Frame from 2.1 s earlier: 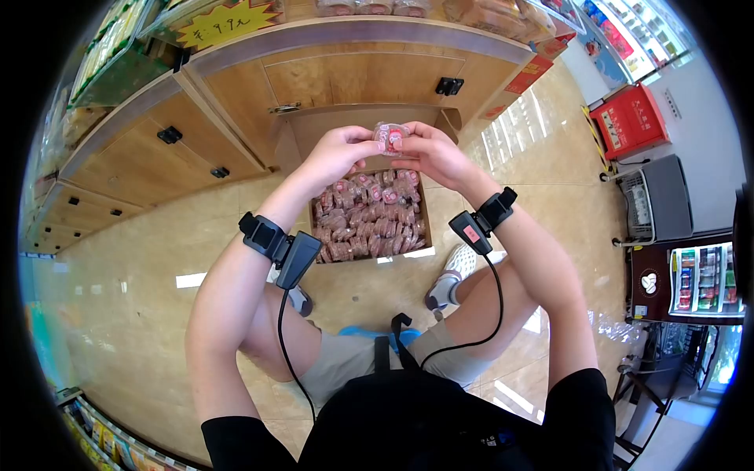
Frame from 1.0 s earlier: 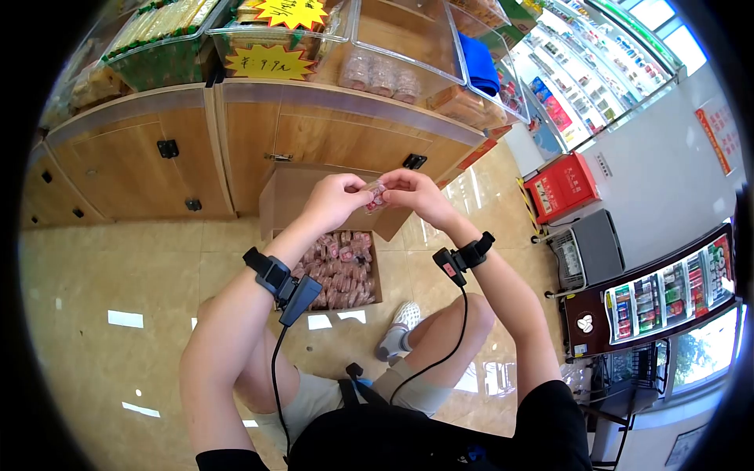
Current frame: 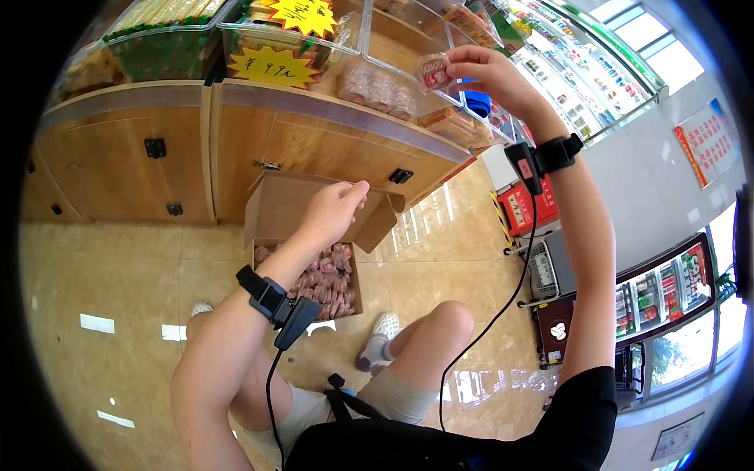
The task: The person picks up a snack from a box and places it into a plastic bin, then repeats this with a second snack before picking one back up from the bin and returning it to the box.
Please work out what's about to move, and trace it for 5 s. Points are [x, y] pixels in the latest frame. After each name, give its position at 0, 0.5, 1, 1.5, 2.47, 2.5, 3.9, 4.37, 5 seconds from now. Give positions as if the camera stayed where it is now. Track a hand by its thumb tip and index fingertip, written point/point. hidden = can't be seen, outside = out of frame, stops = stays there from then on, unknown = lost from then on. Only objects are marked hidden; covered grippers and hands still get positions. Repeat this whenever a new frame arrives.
clear-wrapped round snack with pink label: [434, 72] [415, 56] [406, 68] hidden hidden hidden hidden hidden hidden
left hand: [365, 182]/[361, 206] [376, 200]/[371, 217] [385, 215]/[380, 227] [383, 213]/[378, 225] [379, 214]/[375, 222] [379, 214]/[375, 222] [373, 208]/[370, 215] [362, 200]/[359, 208] [332, 193]/[329, 197]
right hand: [452, 69]/[443, 63] [425, 51]/[420, 48] [410, 68]/[408, 64] [416, 74]/[410, 72] [407, 78]/[404, 78] [407, 79]/[405, 78] [408, 78]/[390, 80] [412, 70]/[399, 67] [447, 56]/[436, 45]

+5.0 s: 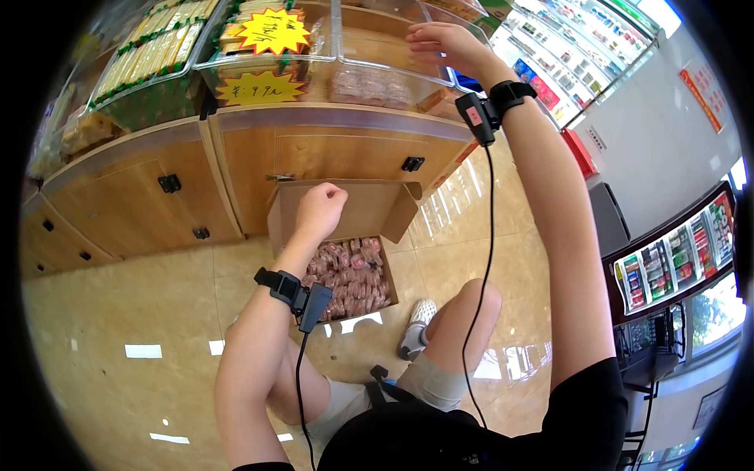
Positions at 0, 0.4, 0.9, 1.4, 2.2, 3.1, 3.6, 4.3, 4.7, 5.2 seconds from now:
left hand: [341, 194]/[341, 198] [356, 193]/[352, 195] [346, 190]/[343, 193] [338, 193]/[335, 198] [335, 205]/[333, 209] [319, 248]/[319, 252] [313, 273]/[312, 278] [321, 283]/[319, 286] [322, 289]/[319, 289] [324, 271]/[322, 269]
right hand: [422, 40]/[409, 31] [469, 59]/[455, 59] [462, 140]/[452, 140] [434, 181]/[425, 182] [405, 203]/[400, 208] [395, 224]/[394, 228] [400, 229]/[399, 233] [403, 236]/[402, 240] [401, 235]/[399, 240] [392, 230]/[390, 234]

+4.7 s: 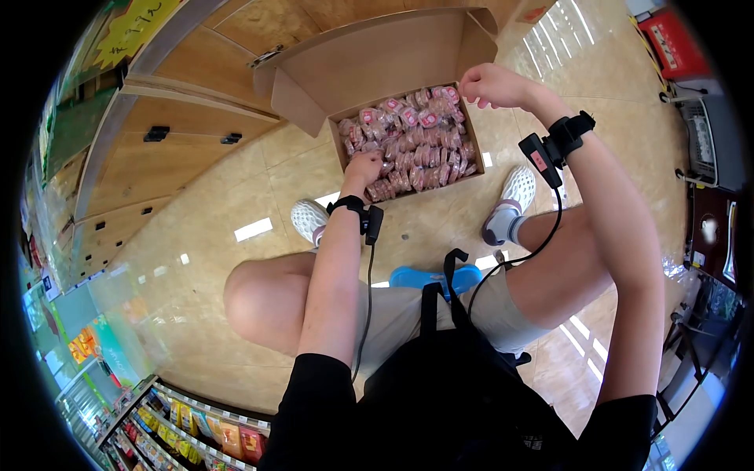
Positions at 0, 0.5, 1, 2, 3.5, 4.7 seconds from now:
clear-wrapped round snack with pink label: [372, 150] [374, 137] [402, 104] [384, 60] [359, 55] hidden
left hand: [380, 160]/[379, 159] [374, 142]/[374, 137] [396, 110]/[403, 103] [343, 77]/[353, 68] [327, 41]/[353, 61] [200, 29]/[265, 26]
right hand: [465, 91]/[465, 97] [447, 84]/[448, 88] [436, 86]/[434, 89] [413, 59]/[411, 61] [386, 62]/[376, 39] unknown

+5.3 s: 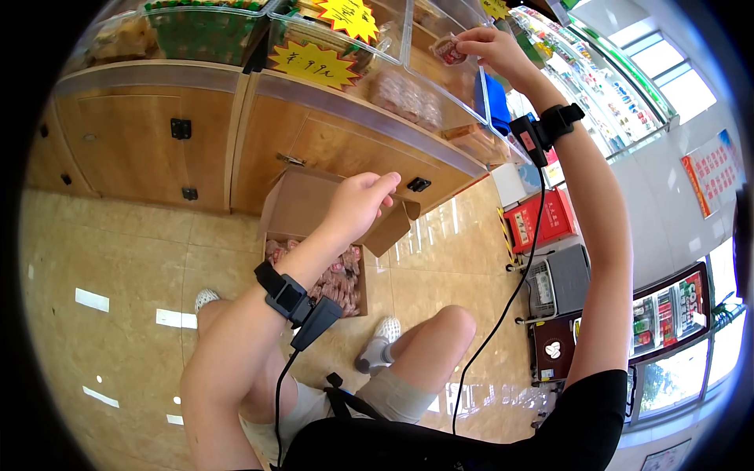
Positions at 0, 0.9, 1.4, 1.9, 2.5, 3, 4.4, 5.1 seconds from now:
clear-wrapped round snack with pink label: [449, 49] [416, 38] hidden hidden hidden hidden hidden hidden
left hand: [398, 176]/[393, 197] [397, 192]/[387, 217] [405, 191]/[395, 213] [413, 192]/[401, 215] [423, 196]/[412, 218] [414, 199]/[407, 214] [385, 197]/[380, 208] [383, 198]/[379, 208]
right hand: [460, 45]/[456, 42] [412, 47]/[412, 48] [403, 55]/[401, 55] [390, 56]/[391, 62] [392, 68]/[391, 70] [396, 58]/[391, 61] [491, 81]/[482, 82] [467, 177]/[459, 176]

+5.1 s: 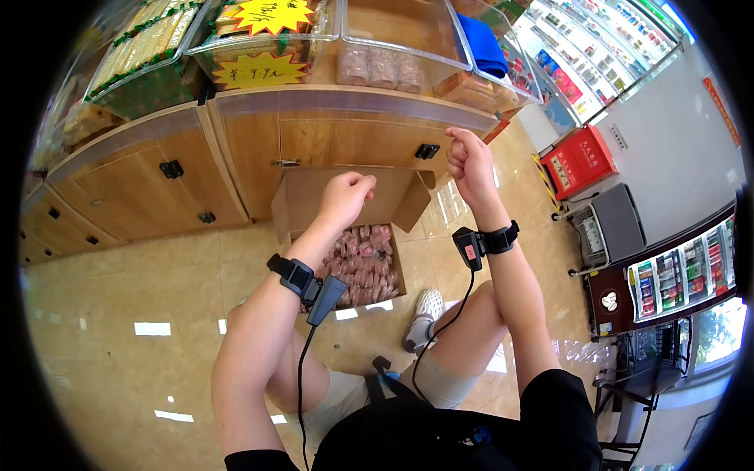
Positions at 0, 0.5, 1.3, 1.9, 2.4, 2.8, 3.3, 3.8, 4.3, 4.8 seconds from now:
left hand: [373, 179]/[373, 190] [368, 181]/[368, 191] [363, 183]/[364, 192] [363, 199]/[363, 205] [348, 224]/[348, 233] [347, 235]/[345, 242] [356, 244]/[355, 247] [364, 252]/[357, 249] [369, 250]/[362, 248] [358, 253]/[349, 248]
right hand: [457, 133]/[449, 135] [441, 164]/[434, 168] [410, 188]/[406, 193] [404, 198]/[401, 203] [408, 203]/[404, 207] [412, 205]/[407, 209] [405, 211]/[403, 216] [399, 213]/[398, 220] [402, 214]/[401, 220] [399, 210]/[396, 215]

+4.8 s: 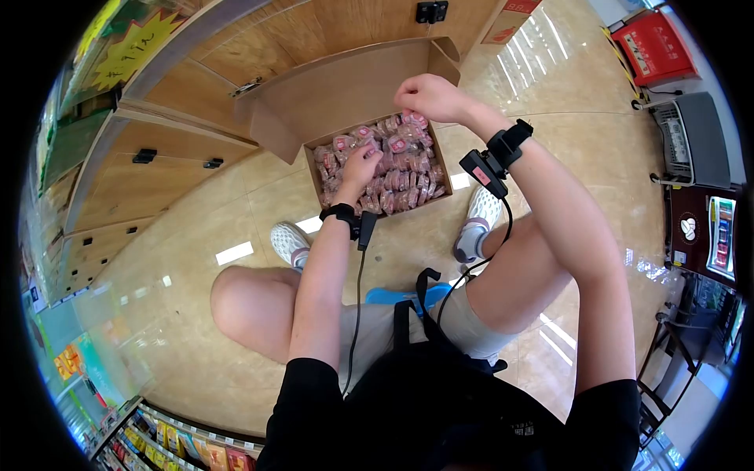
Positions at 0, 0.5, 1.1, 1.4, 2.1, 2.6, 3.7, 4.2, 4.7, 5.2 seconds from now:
clear-wrapped round snack with pink label: [372, 150] [370, 119] [339, 88] [335, 67] [368, 59] [340, 22] hidden hidden hidden outside
left hand: [380, 154]/[372, 148] [368, 123]/[372, 119] [317, 98]/[337, 88] [321, 88]/[336, 71] [296, 86]/[313, 83] [276, 82]/[294, 82] [301, 89]/[322, 90] [315, 86]/[336, 89] [319, 81]/[329, 80] [332, 80]/[340, 79]
right hand: [401, 101]/[402, 106] [410, 99]/[414, 107] [366, 103]/[361, 107] [361, 74]/[352, 79] [388, 50]/[377, 51] [352, 2]/[344, 4] unknown

